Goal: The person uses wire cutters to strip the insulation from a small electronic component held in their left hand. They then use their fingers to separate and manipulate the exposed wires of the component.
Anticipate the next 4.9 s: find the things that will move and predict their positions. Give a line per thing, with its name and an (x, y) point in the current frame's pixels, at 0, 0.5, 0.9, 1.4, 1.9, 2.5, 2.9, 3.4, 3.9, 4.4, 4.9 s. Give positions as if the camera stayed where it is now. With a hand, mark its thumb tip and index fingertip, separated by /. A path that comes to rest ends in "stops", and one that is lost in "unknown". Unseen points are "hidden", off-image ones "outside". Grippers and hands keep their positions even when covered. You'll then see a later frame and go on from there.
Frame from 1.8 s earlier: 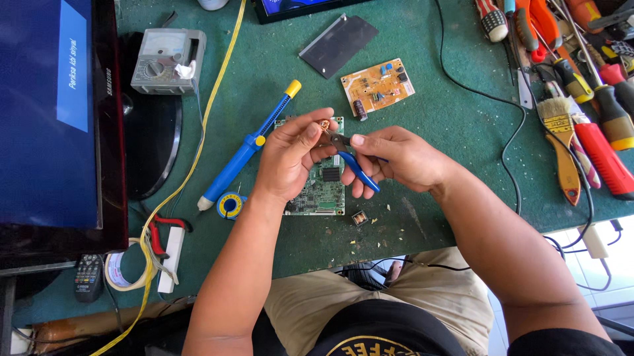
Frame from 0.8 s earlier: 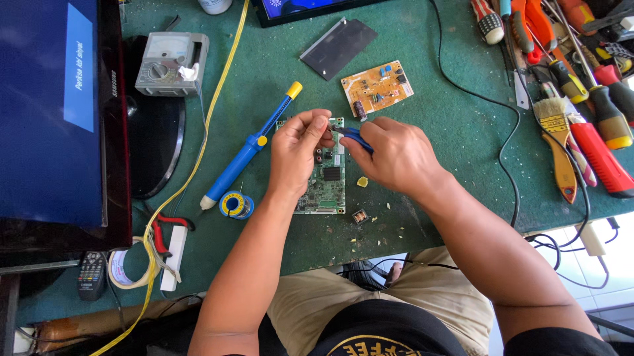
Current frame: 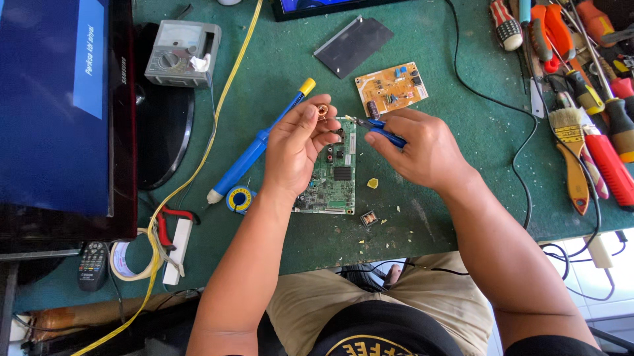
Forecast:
blue-handled wire cutters: (381, 129) (393, 149) stops
small copper wire coil component: (322, 111) (335, 119) (352, 130) (358, 132) (360, 132) (361, 130) (354, 127) (363, 136) (363, 138) (355, 130) (349, 139)
left hand: (313, 110)/(325, 96) (326, 118)/(337, 103) (341, 129)/(353, 121) (360, 140)/(351, 110) (363, 140)/(357, 114) (358, 136)/(350, 119) (354, 132)/(345, 119) (363, 141)/(357, 123) (366, 146)/(350, 114) (361, 139)/(342, 108) (360, 144)/(341, 104)
right hand: (373, 137)/(389, 141) (366, 143)/(378, 126) (369, 141)/(370, 133) (375, 133)/(376, 131) (377, 130)/(381, 118) (372, 137)/(382, 115) (382, 136)/(379, 127) (376, 128)/(375, 126) (373, 132)/(371, 131) (364, 140)/(369, 126) (369, 137)/(372, 130)

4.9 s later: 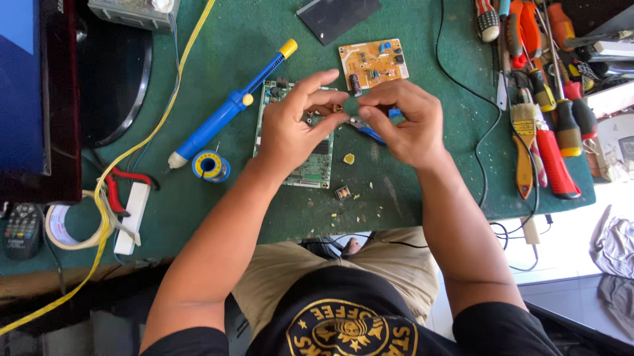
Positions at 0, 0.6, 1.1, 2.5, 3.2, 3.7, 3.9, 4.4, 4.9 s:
small copper wire coil component: (337, 109) (352, 121) (344, 214) (350, 208) (348, 204) (351, 207) (348, 204) (349, 195) (363, 204)
left hand: (347, 115)/(334, 69) (354, 135)/(352, 110) (350, 222)/(348, 202) (350, 207)/(356, 196) (352, 209)/(350, 192) (353, 209)/(356, 198) (349, 208)/(352, 194) (351, 205)/(341, 181) (348, 207)/(351, 202)
right hand: (357, 109)/(361, 102) (365, 116)/(361, 120) (368, 211)/(371, 218) (358, 203)/(359, 201) (357, 202)/(357, 199) (356, 204)/(359, 191) (357, 205)/(364, 189) (352, 205)/(354, 194) (359, 211)/(361, 198)

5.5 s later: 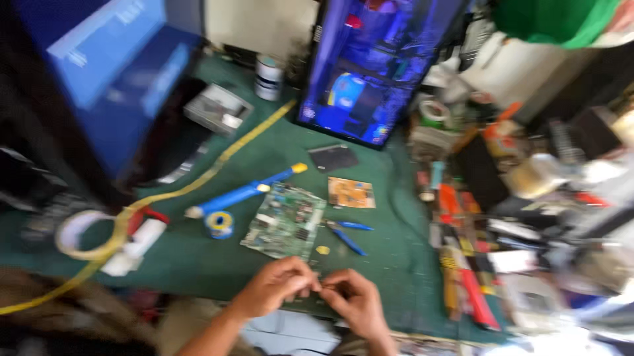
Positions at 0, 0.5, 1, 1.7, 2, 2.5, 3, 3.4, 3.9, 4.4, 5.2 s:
small copper wire coil component: (318, 286) (332, 292) (350, 282) (338, 284) (328, 292) (332, 290) (331, 286) (324, 280) (321, 276) (322, 281) (325, 283)
left hand: (310, 281)/(315, 287) (304, 282)/(303, 281) (307, 289)/(310, 290) (292, 268)/(294, 258) (316, 295)/(319, 290) (323, 290)/(315, 276) (323, 287)/(321, 275) (320, 282)/(320, 271) (323, 285)/(321, 263) (323, 286)/(324, 270) (323, 287)/(323, 271)
right hand: (327, 294)/(330, 286) (330, 295)/(337, 301) (343, 286)/(353, 289) (328, 292)/(341, 280) (324, 298)/(329, 283) (329, 298)/(333, 282) (327, 294)/(331, 282) (320, 286)/(329, 272) (325, 285)/(329, 272) (325, 279)/(328, 277) (322, 285)/(327, 273)

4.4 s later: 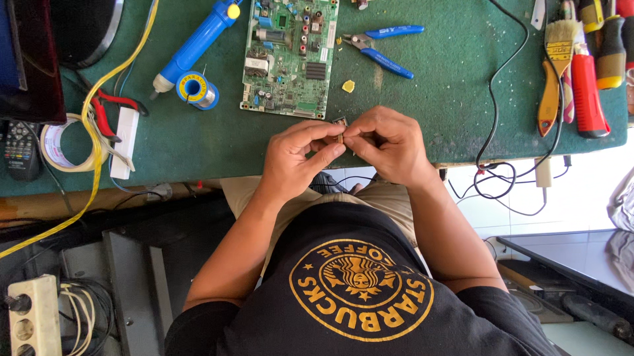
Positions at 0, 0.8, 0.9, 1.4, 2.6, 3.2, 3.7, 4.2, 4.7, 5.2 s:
left hand: (343, 146)/(340, 123) (343, 146)/(339, 125) (340, 144)/(337, 127) (325, 147)/(331, 125) (340, 150)/(342, 133) (333, 145)/(337, 128) (338, 145)/(341, 125) (336, 143)/(339, 121) (340, 143)/(338, 139) (327, 138)/(322, 131)
right hand: (344, 135)/(348, 132) (341, 145)/(344, 129) (340, 145)/(344, 131) (344, 148)/(354, 135) (344, 155)/(342, 141) (350, 140)/(350, 140) (346, 141)/(345, 142) (349, 139)/(344, 134) (345, 147)/(344, 132) (341, 153)/(345, 135)

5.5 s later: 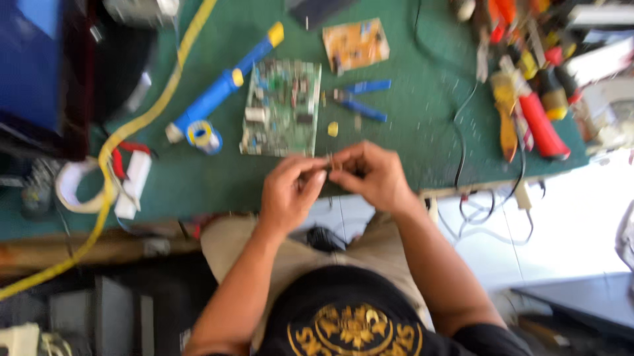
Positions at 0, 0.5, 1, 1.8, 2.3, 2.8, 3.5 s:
small copper wire coil component: (329, 168) (336, 159) (349, 151) (334, 163) (333, 168) (334, 171) (327, 167)
left hand: (324, 171)/(325, 160) (273, 163)/(277, 173) (248, 144)/(257, 138) (328, 171)/(327, 156) (332, 174)/(329, 158) (332, 173)/(328, 159) (328, 172)/(323, 156)
right hand: (332, 176)/(336, 159) (333, 168)/(338, 149) (348, 162)/(351, 143) (333, 173)/(337, 155) (335, 162)/(337, 159) (338, 167)/(341, 167) (336, 167)/(341, 163)

